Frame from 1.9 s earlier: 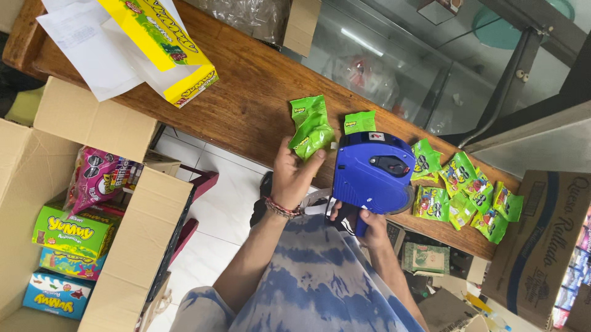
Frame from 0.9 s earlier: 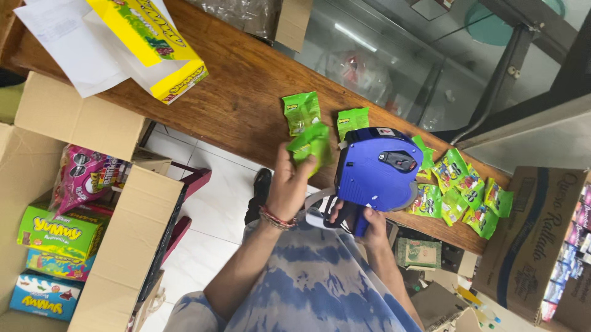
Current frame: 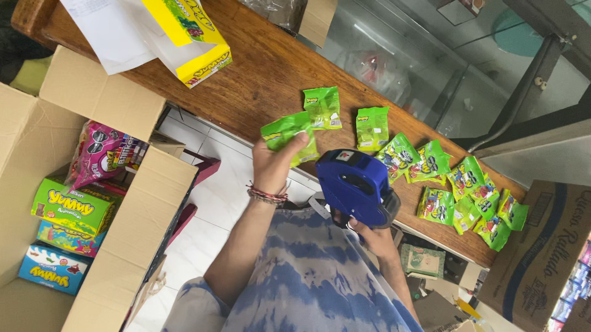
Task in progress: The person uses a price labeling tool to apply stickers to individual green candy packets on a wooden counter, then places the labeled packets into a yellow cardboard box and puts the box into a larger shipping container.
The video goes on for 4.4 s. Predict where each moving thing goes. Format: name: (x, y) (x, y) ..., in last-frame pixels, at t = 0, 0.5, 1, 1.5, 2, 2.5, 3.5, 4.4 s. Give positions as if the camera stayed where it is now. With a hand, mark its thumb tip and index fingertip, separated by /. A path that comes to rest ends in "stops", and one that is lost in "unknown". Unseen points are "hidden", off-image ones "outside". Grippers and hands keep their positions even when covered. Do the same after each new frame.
blue price labeling gun: (356, 186) (300, 146) (278, 103) (273, 98) (271, 103) stops
yellow cardboard candy box: (185, 37) (185, 37) (185, 37) (185, 37) (185, 37) (174, 24) (320, 39) (423, 151)
green candy packet: (290, 137) (230, 135) (220, 135) (258, 130) (295, 133) (320, 124) (452, 164) (439, 148)
left hand: (309, 135)/(296, 125) (237, 125)/(234, 126) (237, 133)/(228, 128) (265, 139)/(258, 125) (264, 145)/(268, 125) (153, 12)/outside outside (400, 107)/(398, 112)
right hand: (342, 223)/(343, 205) (302, 174)/(303, 167) (279, 135)/(288, 154) (281, 139)/(297, 146) (278, 133)/(275, 117) (324, 125)/(325, 113) (422, 168)/(425, 160) (416, 157)/(426, 143)

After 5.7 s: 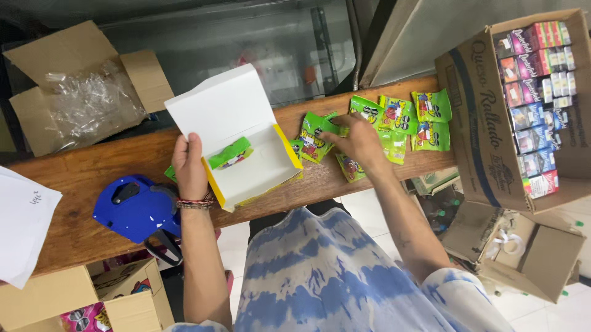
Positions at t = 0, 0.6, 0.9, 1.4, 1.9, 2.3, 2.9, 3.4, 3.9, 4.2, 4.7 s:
yellow cardboard candy box: (242, 149) (249, 139) (258, 141) (246, 140) (166, 147) (193, 138) (267, 133) (273, 139) stops
green candy packet: hidden hidden hidden hidden (253, 149) (277, 150) (330, 143) (256, 166) stops
green candy packet: (295, 148) (295, 148) (295, 148) (295, 148) (295, 148) (295, 148) (295, 148) (295, 148) (305, 186) (324, 191) (288, 150)
green candy packet: (317, 136) (338, 129) (275, 147) (261, 139) (281, 132) (281, 132) (281, 132) (281, 132) (281, 132) (281, 132) hidden
left hand: (194, 133)/(204, 135) (200, 120)/(209, 119) (212, 114)/(222, 120) (198, 116)/(209, 119) (95, 145)/(109, 144) (129, 131)/(140, 130) (226, 118)/(233, 122) (252, 149)/(229, 118) (234, 115)/(228, 115) (232, 126)/(230, 117) (263, 144)/(259, 112)
right hand: (321, 138)/(334, 123) (349, 127)/(353, 118) (280, 147)/(276, 135) (273, 142)/(273, 106) (249, 163)/(267, 134) (277, 162)/(289, 142) (329, 148)/(340, 141) (282, 172)/(283, 165) (301, 189)/(316, 168) (320, 188)/(318, 171) (271, 139)/(294, 155)

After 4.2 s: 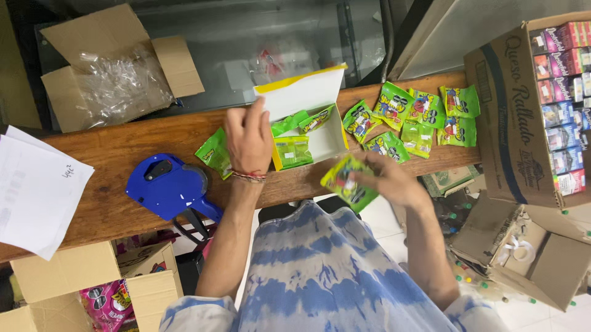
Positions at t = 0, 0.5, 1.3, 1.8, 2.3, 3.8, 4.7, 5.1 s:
green candy packet: (215, 152) (215, 152) (215, 152) (215, 152) (215, 152) (227, 148) (305, 149) (299, 154)
green candy packet: (350, 183) (314, 142) (315, 123) (318, 127) (318, 127) hidden hidden hidden
left hand: (267, 112)/(265, 104) (291, 134)/(289, 103) (289, 129)/(291, 109) (288, 125)/(291, 111) (293, 126)/(293, 113) (239, 159)/(216, 130) (292, 138)/(308, 128) (297, 168)/(275, 136)
right hand: (348, 178)/(345, 162) (301, 128)/(322, 145) (325, 129)/(333, 107) (301, 177)/(309, 173) (303, 176)/(308, 170) (301, 163)/(297, 156) (305, 153)/(304, 141) (305, 157)/(302, 152)

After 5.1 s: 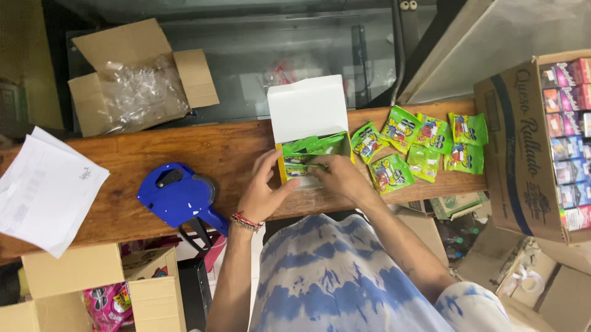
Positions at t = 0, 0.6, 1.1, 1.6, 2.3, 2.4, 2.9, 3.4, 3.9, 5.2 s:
green candy packet: (368, 141) (368, 141) (368, 141) (368, 141) (364, 138) (361, 137) (359, 148) (335, 155) (313, 167) hidden
green candy packet: (391, 173) (389, 173) (376, 164) (325, 164) (330, 153) (330, 153) (330, 153) hidden hidden hidden
green candy packet: (400, 128) (400, 128) (400, 128) (400, 128) (400, 128) (400, 128) (400, 128) (400, 128) (400, 128) (330, 164)
left hand: (301, 181)/(281, 149) (289, 171)/(283, 170) (310, 172)/(306, 169) (342, 187)/(329, 182) (360, 188)/(333, 184) (358, 188)/(332, 184) (347, 187)/(330, 179) (295, 194)/(290, 193) (308, 194)/(304, 194) (343, 187)/(330, 187)
right hand: (310, 170)/(307, 166) (386, 176)/(409, 172) (383, 163)/(381, 157) (333, 159)/(329, 153) (362, 145)/(371, 124) (354, 146)/(370, 115) (358, 142)/(365, 139) (357, 154)/(350, 142) (323, 174)/(320, 154) (337, 165)/(339, 157)

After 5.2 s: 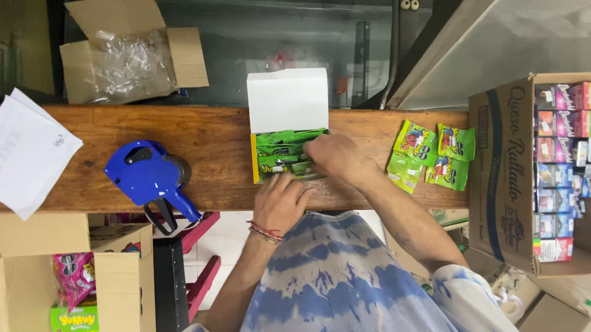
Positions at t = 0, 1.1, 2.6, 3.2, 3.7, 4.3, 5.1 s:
green candy packet: (404, 172) (404, 172) (401, 170) (392, 160) (355, 172) (327, 179) hidden
left hand: (313, 191)/(302, 189) (340, 194)/(323, 188) (340, 220)/(336, 204) (353, 204)/(330, 187) (337, 198)/(323, 183) (322, 192)/(313, 155) (354, 198)/(342, 187)
right hand: (313, 168)/(318, 160) (409, 153)/(413, 137) (400, 154)/(402, 140) (381, 175)/(392, 157) (360, 169)/(360, 159) (343, 190)/(337, 171) (339, 176)/(343, 157)

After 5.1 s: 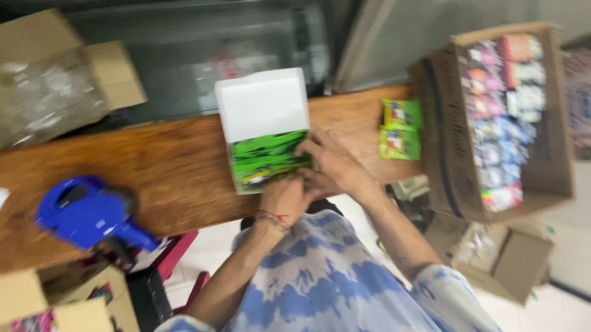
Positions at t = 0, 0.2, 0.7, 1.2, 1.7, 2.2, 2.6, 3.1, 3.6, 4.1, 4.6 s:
green candy packet: (399, 144) (399, 144) (384, 155) (358, 170) (260, 182) (253, 174) (253, 169) (254, 172) hidden hidden hidden
green candy packet: (402, 114) (402, 114) (402, 114) (402, 114) (402, 114) (402, 114) (398, 115) (391, 118) (319, 161) (297, 182) (285, 180)
left hand: (318, 191)/(305, 182) (316, 192)/(298, 187) (303, 194)/(291, 182) (266, 209)/(260, 207) (268, 213)/(263, 211) (261, 199)/(265, 187) (273, 189)/(262, 175) (268, 190)/(265, 181) (323, 198)/(297, 189) (282, 199)/(276, 189) (267, 186)/(270, 173)
right hand: (299, 173)/(298, 152) (371, 145)/(376, 144) (374, 162)/(393, 166) (354, 173)/(359, 164) (279, 189)/(267, 175) (267, 192)/(267, 189) (386, 124)/(401, 126) (389, 125)/(398, 128) (318, 172)/(315, 158) (313, 188)/(301, 175) (300, 181)/(293, 173)

